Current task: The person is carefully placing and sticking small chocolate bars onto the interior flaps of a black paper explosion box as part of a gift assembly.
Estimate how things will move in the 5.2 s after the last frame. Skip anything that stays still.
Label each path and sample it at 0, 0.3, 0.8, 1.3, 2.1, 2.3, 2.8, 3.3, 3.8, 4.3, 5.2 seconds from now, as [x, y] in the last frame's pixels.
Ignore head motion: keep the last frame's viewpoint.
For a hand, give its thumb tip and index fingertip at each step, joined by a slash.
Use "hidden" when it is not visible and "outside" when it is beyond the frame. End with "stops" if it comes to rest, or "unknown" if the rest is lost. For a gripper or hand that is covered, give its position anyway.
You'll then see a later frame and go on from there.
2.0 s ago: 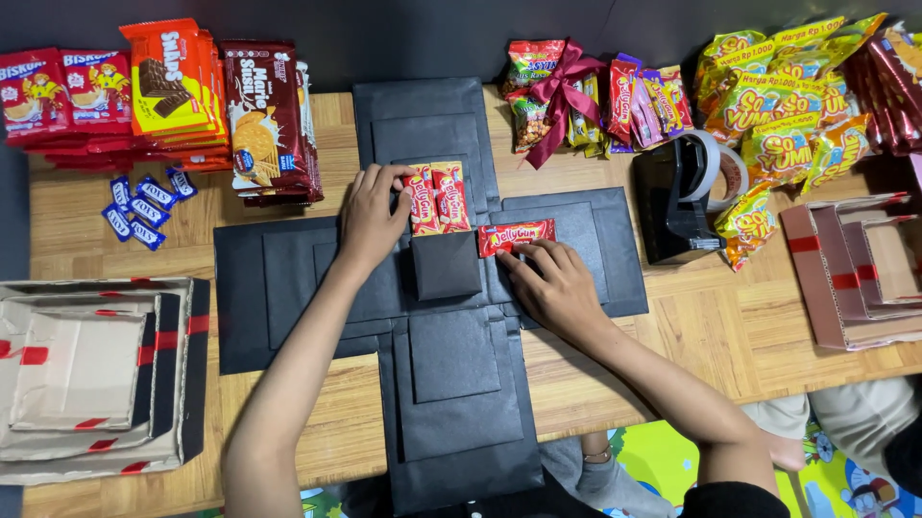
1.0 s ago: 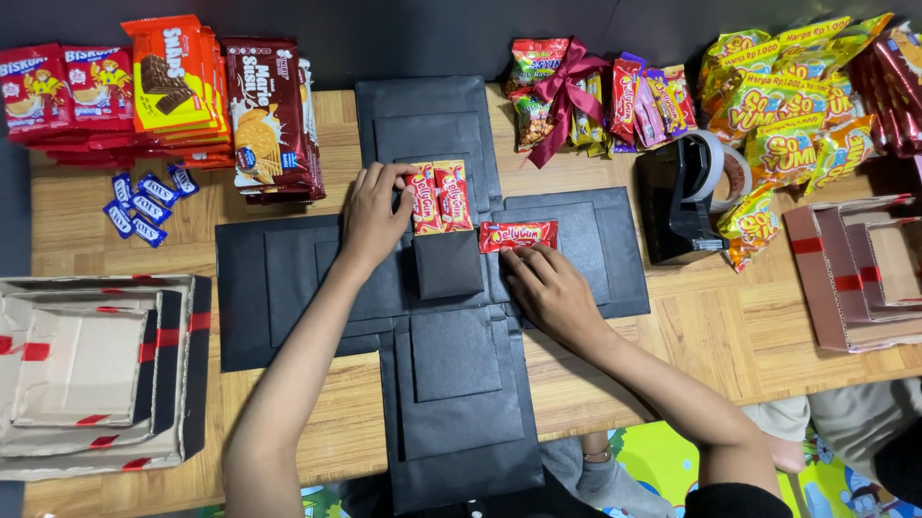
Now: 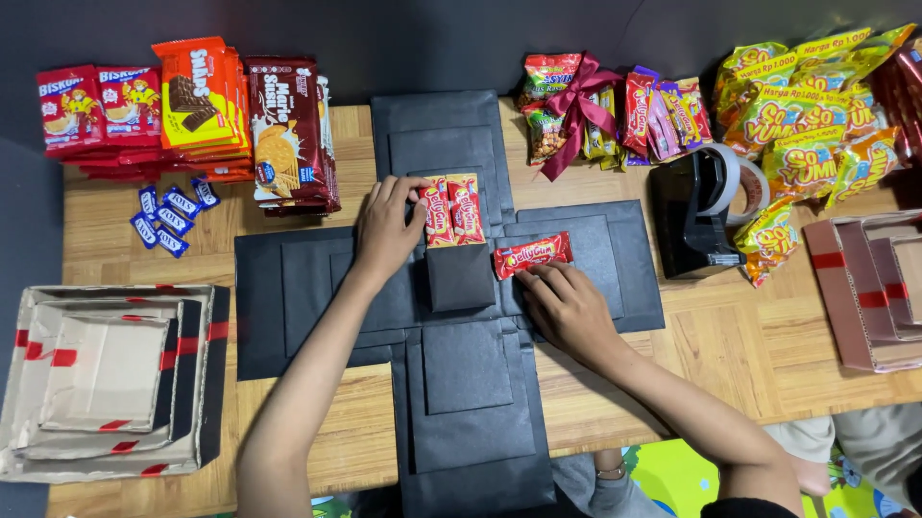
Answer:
red JellyGum candy bar: [533, 255] [529, 253] [529, 253] [529, 253] [529, 253] [529, 253] [533, 270] [495, 284] [471, 307] [377, 280] [374, 262]
red JellyGum candy bar: [637, 114] [637, 114] [637, 106] [529, 265] [530, 286] [531, 287] [535, 290] [535, 290] [535, 290] [527, 290] [524, 288]
left hand: [421, 207]/[425, 189] [422, 207]/[426, 189] [421, 206]/[425, 189] [420, 207]/[425, 188] [421, 209]/[426, 189] [421, 208]/[425, 190] [414, 201]/[428, 189] [455, 299]/[450, 278] [460, 307]/[459, 306] [349, 272]/[342, 276] [390, 296]/[397, 267]
right hand: [526, 289]/[518, 270] [539, 286]/[529, 271] [622, 127]/[644, 113] [548, 272]/[546, 260] [513, 288]/[501, 249] [512, 288]/[502, 250] [513, 271]/[514, 255] [490, 291]/[494, 294] [478, 315]/[484, 306] [488, 307]/[504, 295] [488, 310]/[500, 294]

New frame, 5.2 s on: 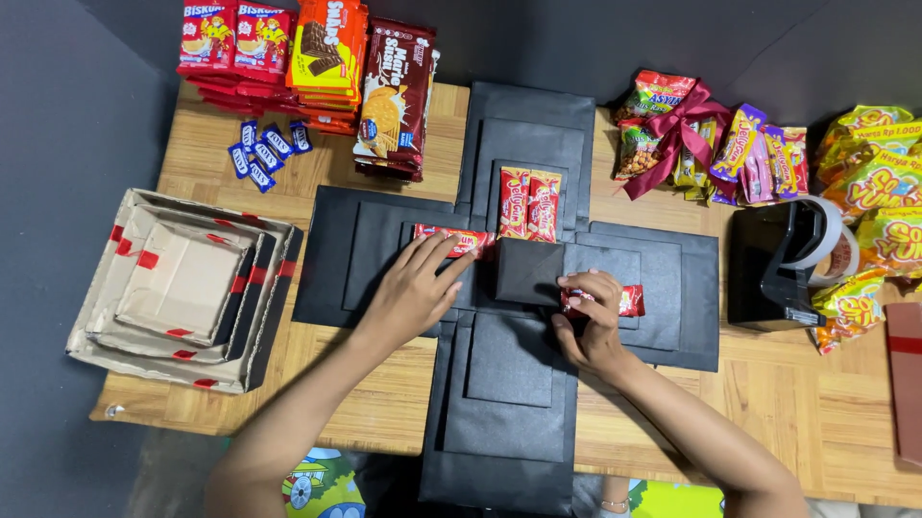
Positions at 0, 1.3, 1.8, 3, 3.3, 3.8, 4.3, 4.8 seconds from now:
red JellyGum candy bar: [604, 299] [604, 298] [593, 305] [427, 282] [433, 283] stops
left hand: [459, 278]/[472, 252] [460, 285]/[470, 259] [462, 284]/[473, 260] [388, 235]/[405, 232] [421, 267]/[424, 243] [431, 283]/[441, 246] [437, 285]/[441, 250] [437, 289]/[439, 257]
right hand: [554, 314]/[571, 301] [552, 312]/[565, 299] [577, 300]/[580, 289] [431, 288]/[442, 260] [464, 268]/[473, 262] [468, 291]/[473, 282] [465, 297]/[468, 262] [471, 293]/[462, 250]

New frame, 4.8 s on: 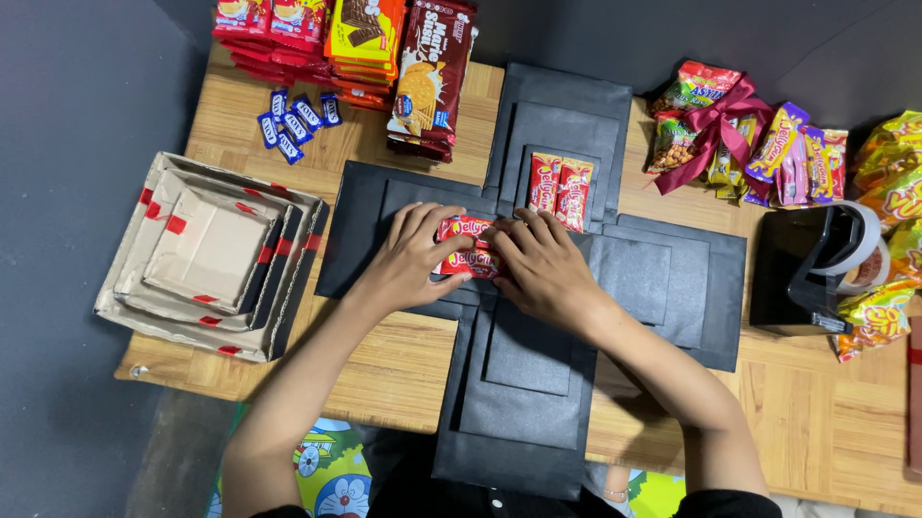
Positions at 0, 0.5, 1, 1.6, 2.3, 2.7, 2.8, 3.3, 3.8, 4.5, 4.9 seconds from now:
right hand: [499, 280]/[494, 235] [498, 279]/[497, 236] [498, 272]/[500, 231] [499, 272]/[499, 232] [502, 277]/[494, 237] [507, 283]/[503, 222] [505, 284]/[505, 219] [510, 287]/[513, 212] [488, 287]/[494, 250] [490, 285]/[500, 267] [490, 286]/[499, 267]

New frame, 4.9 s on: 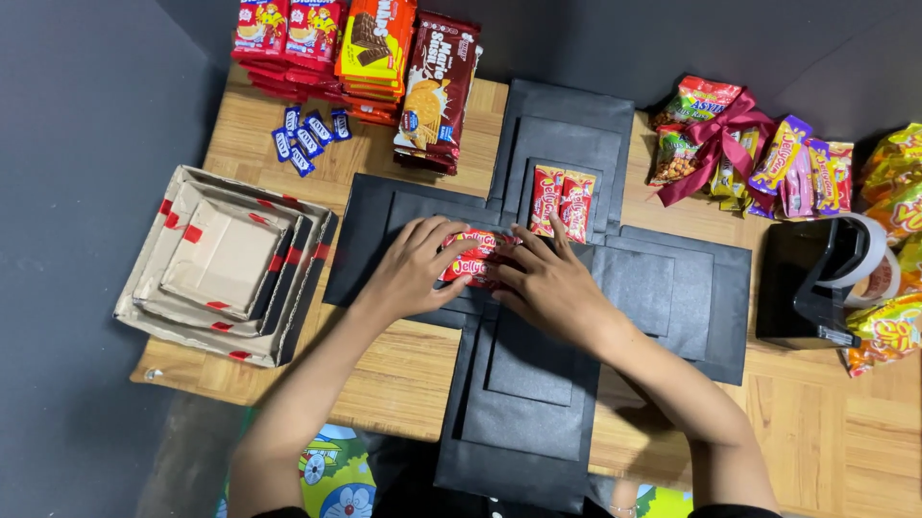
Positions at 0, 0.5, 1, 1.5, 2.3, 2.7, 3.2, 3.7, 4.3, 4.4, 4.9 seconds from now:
left hand: [468, 273]/[475, 240] [465, 270]/[470, 238] [468, 272]/[477, 235] [467, 271]/[477, 224] [472, 273]/[481, 229] [523, 376]/[538, 361] [670, 444]/[670, 429] [815, 426]/[814, 433] [808, 417]/[801, 418] stops
right hand: [493, 297]/[503, 279] [494, 295]/[500, 281] [497, 295]/[501, 281] [500, 293]/[505, 280] [504, 296]/[513, 276] [646, 345]/[656, 340] [890, 331]/[902, 333] [872, 330]/[876, 335] [879, 327]/[877, 334] stops

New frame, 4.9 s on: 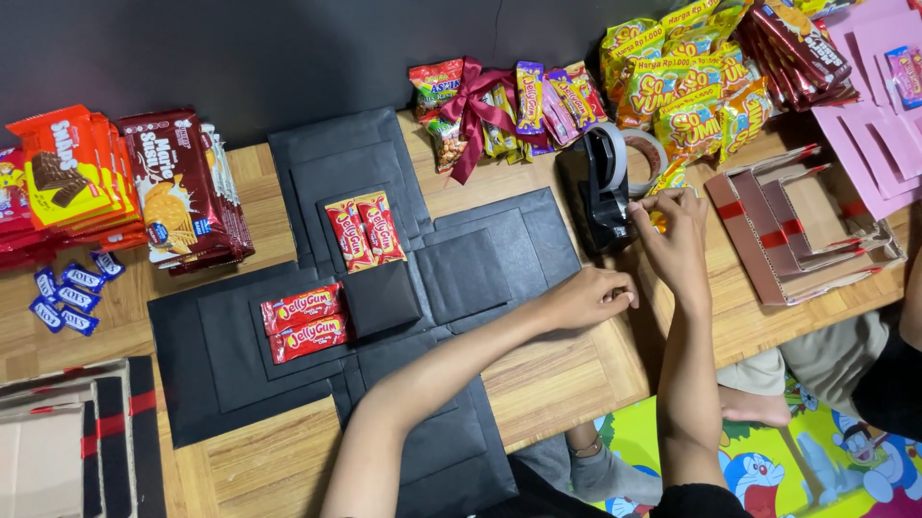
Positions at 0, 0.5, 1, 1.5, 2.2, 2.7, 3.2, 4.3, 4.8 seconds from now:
left hand: [625, 302]/[626, 303] [623, 283]/[630, 281] [624, 282]/[632, 267] [626, 284]/[627, 264] stops

